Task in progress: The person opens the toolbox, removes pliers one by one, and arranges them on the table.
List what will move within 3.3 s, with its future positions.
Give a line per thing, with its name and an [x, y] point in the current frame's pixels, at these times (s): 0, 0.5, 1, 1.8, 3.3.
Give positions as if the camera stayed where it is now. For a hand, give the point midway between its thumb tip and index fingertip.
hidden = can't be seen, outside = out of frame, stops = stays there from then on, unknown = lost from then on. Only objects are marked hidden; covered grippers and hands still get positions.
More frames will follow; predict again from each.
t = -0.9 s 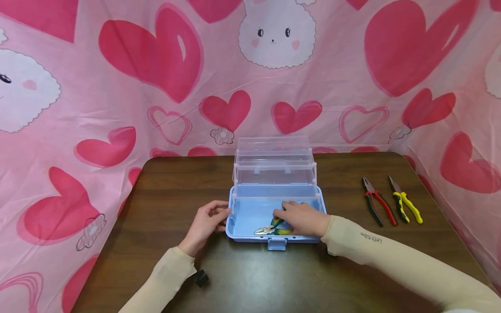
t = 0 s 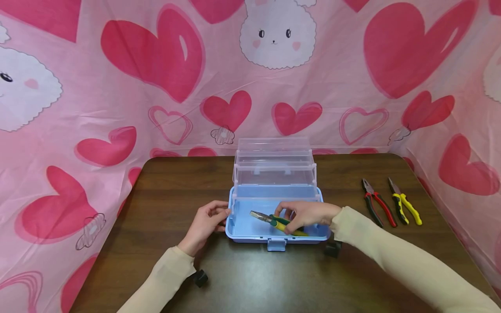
green and yellow pliers: [278, 223] [285, 222] [298, 219] [341, 199] [346, 202]
right hand: [281, 228] [288, 227] [303, 223] [343, 203] [352, 208]

